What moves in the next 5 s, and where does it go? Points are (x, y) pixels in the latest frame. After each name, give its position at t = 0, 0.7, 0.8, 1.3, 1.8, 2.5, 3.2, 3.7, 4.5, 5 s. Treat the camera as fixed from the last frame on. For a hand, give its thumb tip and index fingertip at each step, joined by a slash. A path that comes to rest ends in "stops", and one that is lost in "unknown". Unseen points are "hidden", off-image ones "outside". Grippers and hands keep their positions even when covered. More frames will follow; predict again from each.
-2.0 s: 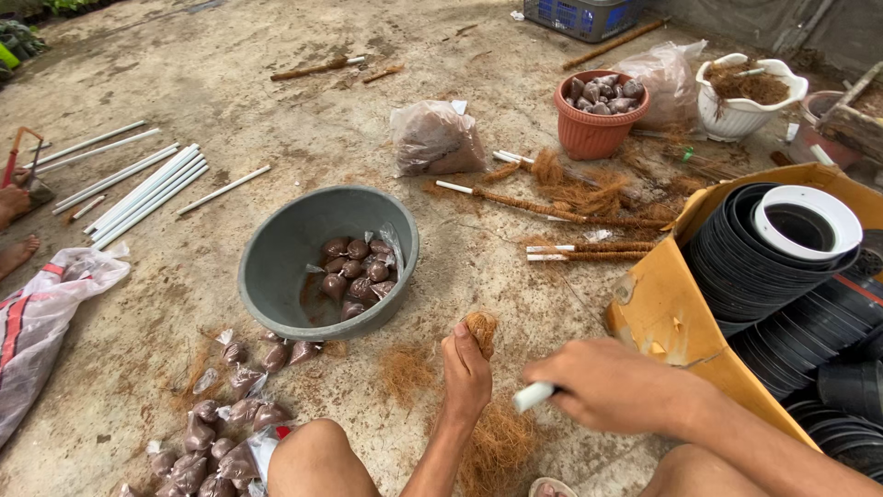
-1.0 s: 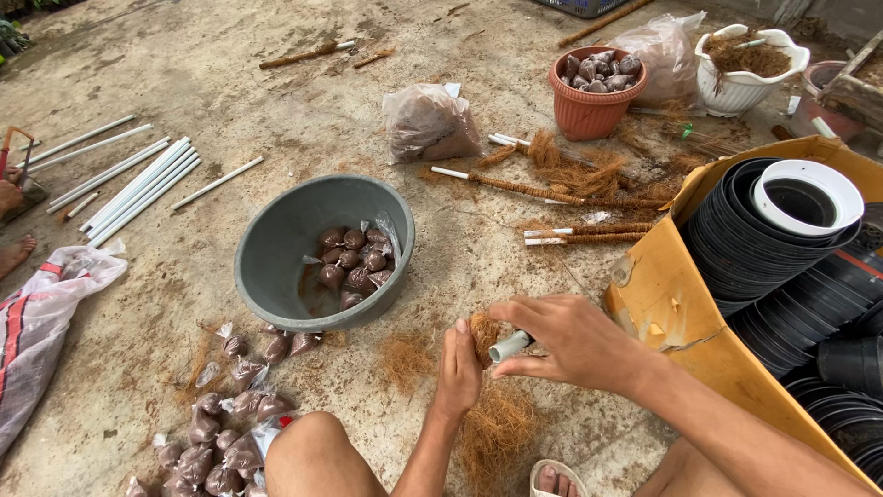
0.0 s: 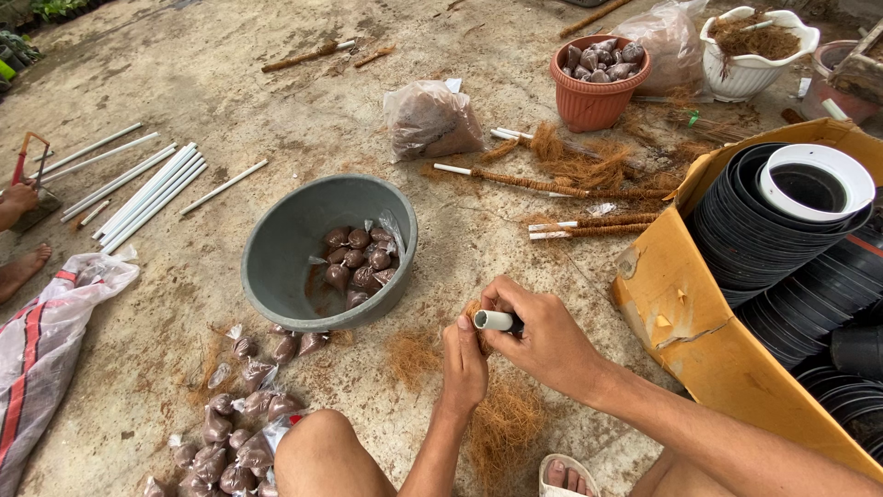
white pipe wrapped with coconut fiber: (473, 326) (489, 330) (488, 329) (494, 345) (486, 341) (468, 347) (460, 341) (473, 340) (509, 350) (511, 342)
spool of black thread on a pale tube: (504, 322) (540, 291) (532, 312) (530, 309) (511, 301) (489, 309) (484, 305) (500, 317) (530, 324) (601, 325)
left hand: (462, 317)/(498, 336) (495, 336)/(504, 345) (496, 335)/(507, 345) (505, 345)/(512, 357) (495, 340)/(497, 320) (472, 341)/(456, 304) (461, 339)/(458, 302) (474, 345)/(487, 327) (522, 352)/(531, 335) (522, 341)/(532, 342)
right hand: (485, 329)/(488, 318) (505, 306)/(500, 293) (507, 336)/(490, 304) (502, 325)/(507, 339) (483, 316)/(484, 329) (457, 313)/(457, 327) (456, 309)/(460, 319) (480, 328)/(479, 319) (523, 338)/(510, 326) (585, 336)/(577, 319)

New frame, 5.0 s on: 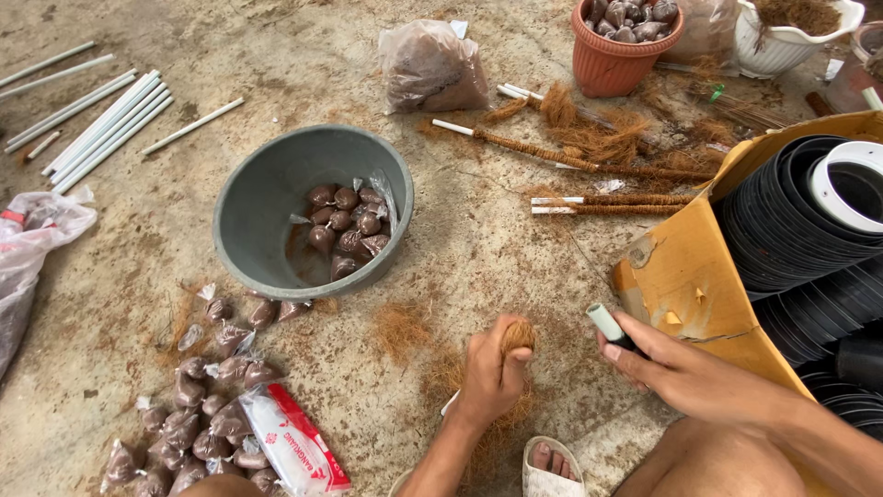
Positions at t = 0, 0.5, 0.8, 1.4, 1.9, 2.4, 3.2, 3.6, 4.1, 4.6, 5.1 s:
white pipe wrapped with coconut fiber: (513, 342) (506, 365) (513, 361) (541, 382) (430, 314) (397, 298) (470, 372) (472, 377) (458, 374) (455, 380) (461, 368)
spool of black thread on a pale tube: (617, 334) (501, 319) (493, 306) (539, 235) (563, 316) (557, 443) (608, 356) (576, 354) (562, 359) (538, 337) (593, 320)
left hand: (527, 344)/(536, 341) (548, 347)/(562, 337) (539, 373)/(567, 323) (562, 388)/(554, 386) (475, 305)/(464, 286) (480, 267)/(452, 260) (546, 385)/(533, 371) (551, 383)/(534, 386) (546, 387)/(522, 391) (555, 391)/(534, 385) (532, 361)/(525, 371)
right hand: (601, 347)/(588, 322) (497, 346)/(496, 339) (490, 331)/(498, 329) (526, 250)/(533, 262) (531, 332)/(543, 343) (560, 429)/(535, 433) (588, 405)/(595, 397) (559, 393)/(554, 378) (543, 399)/(562, 407) (516, 370)/(538, 374) (559, 364)/(579, 372)

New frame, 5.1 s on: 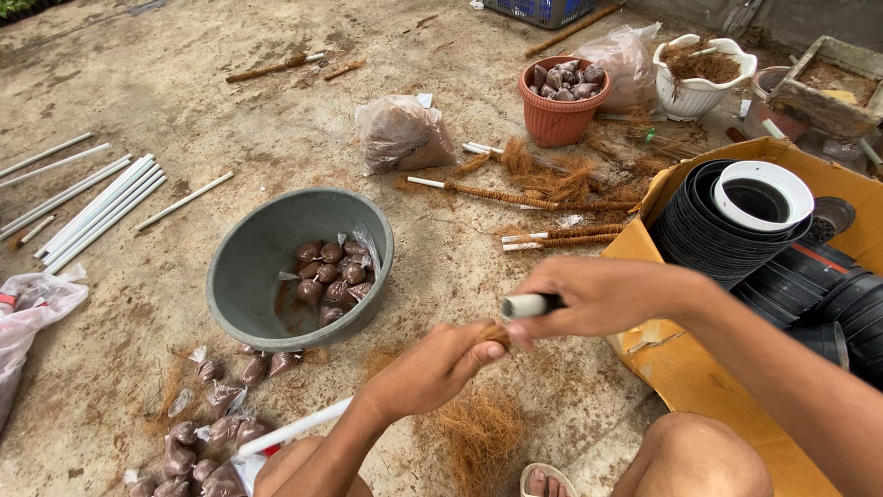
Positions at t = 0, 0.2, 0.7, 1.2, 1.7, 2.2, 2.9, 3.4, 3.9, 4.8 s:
white pipe wrapped with coconut fiber: (441, 363) (439, 352) (449, 355) (447, 372) (427, 382) (416, 384) (432, 350) (438, 348) (440, 388) (451, 356)
spool of black thread on a pale tube: (539, 304) (590, 375) (540, 333) (522, 336) (513, 345) (514, 341) (528, 326) (541, 385) (537, 372) (544, 359)
left hand: (498, 348)/(497, 363) (485, 328)/(477, 352) (497, 341)/(490, 359) (499, 357)/(501, 366) (515, 381)/(497, 380) (516, 385)/(486, 392) (487, 330)/(477, 348) (499, 332)/(488, 335) (527, 390)/(508, 406) (513, 332)/(497, 344)
right hand: (516, 341)/(535, 349) (573, 423)/(586, 426) (521, 370)/(538, 366) (507, 365)/(500, 360) (514, 373)/(521, 359) (506, 370)/(522, 372) (496, 341)/(505, 351) (538, 391)/(522, 367) (554, 358)/(533, 362) (522, 362)/(522, 371)

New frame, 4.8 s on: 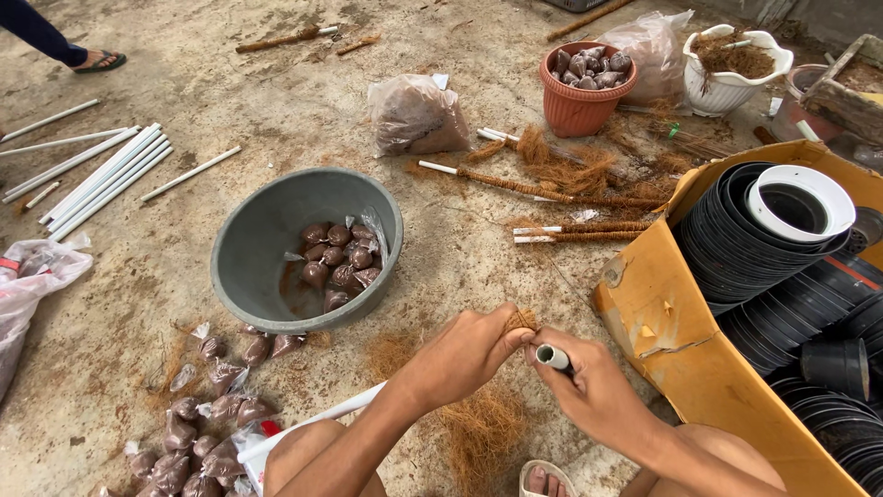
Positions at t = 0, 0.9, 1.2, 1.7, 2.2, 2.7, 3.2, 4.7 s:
white pipe wrapped with coconut fiber: (462, 353) (473, 331) (481, 356) (475, 381) (472, 365) (473, 367) (460, 384) (461, 400)
spool of black thread on a pale tube: (557, 360) (594, 374) (591, 305) (512, 304) (585, 356) (563, 353) (546, 389) (542, 353)
left hand: (528, 333)/(509, 343) (522, 312)/(513, 337) (540, 346)/(538, 352) (548, 375)/(545, 378) (538, 364)/(532, 368) (535, 363)/(536, 371) (525, 393)/(521, 396) (548, 407)/(540, 399)
right hand: (535, 362)/(534, 372) (573, 386)/(541, 368) (551, 334)/(538, 341) (482, 339)/(489, 350) (575, 414)/(571, 406) (568, 370)/(557, 357) (566, 385)/(568, 366) (533, 391)/(537, 380)

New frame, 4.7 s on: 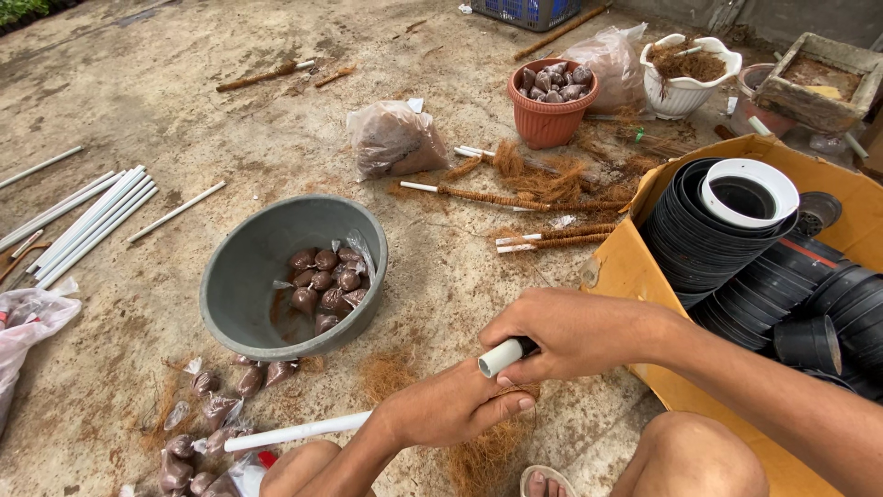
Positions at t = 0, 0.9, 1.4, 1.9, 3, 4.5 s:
white pipe wrapped with coconut fiber: (441, 406) (411, 277) hidden hidden (489, 317) (477, 383)
spool of black thread on a pale tube: (512, 352) (535, 299) hidden hidden (555, 303) (563, 316)
left hand: (524, 405)/(518, 399) (439, 256)/(444, 257) unknown
right hand: (506, 389)/(510, 378) (525, 309)/(524, 301) unknown

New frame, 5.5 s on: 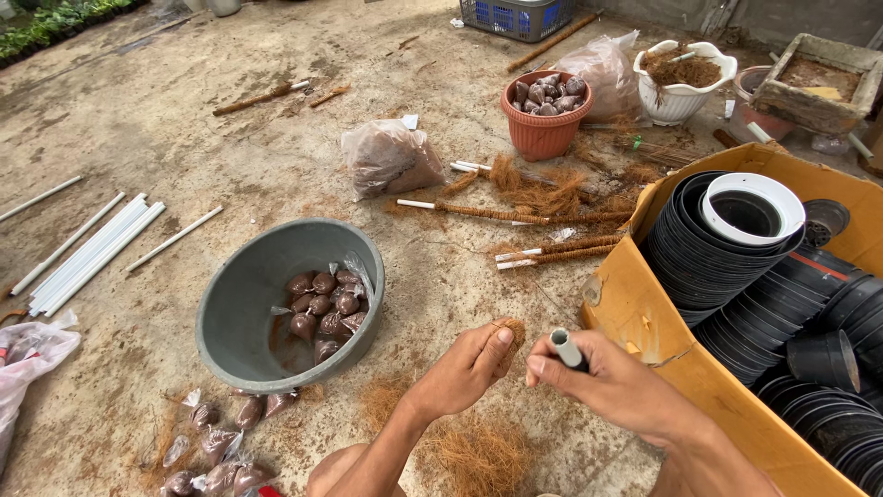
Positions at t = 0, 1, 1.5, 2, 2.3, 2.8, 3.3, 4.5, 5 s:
white pipe wrapped with coconut fiber: (490, 352) (473, 397) (446, 402) (442, 400) (470, 386) (501, 354) (493, 336) (451, 396) (485, 323)
spool of black thread on a pale tube: (570, 355) (566, 343) (551, 344) (546, 344) (556, 341) (577, 349) (563, 372) (523, 335) (539, 380)
left hand: (507, 334)/(509, 363) (541, 374)/(542, 389) (544, 386)/(521, 393) (532, 368)/(517, 381) (525, 351)/(517, 373) (528, 330)/(531, 350) (502, 322)/(508, 350) (523, 360)/(510, 375) (490, 317)/(502, 341)
right hand: (532, 368)/(535, 386) (546, 367)/(538, 364) (530, 357)/(545, 372) (521, 351)/(529, 371) (526, 344)/(524, 353) (544, 343)/(537, 339) (522, 365)/(519, 363) (513, 349)/(518, 326) (518, 350)/(532, 342)

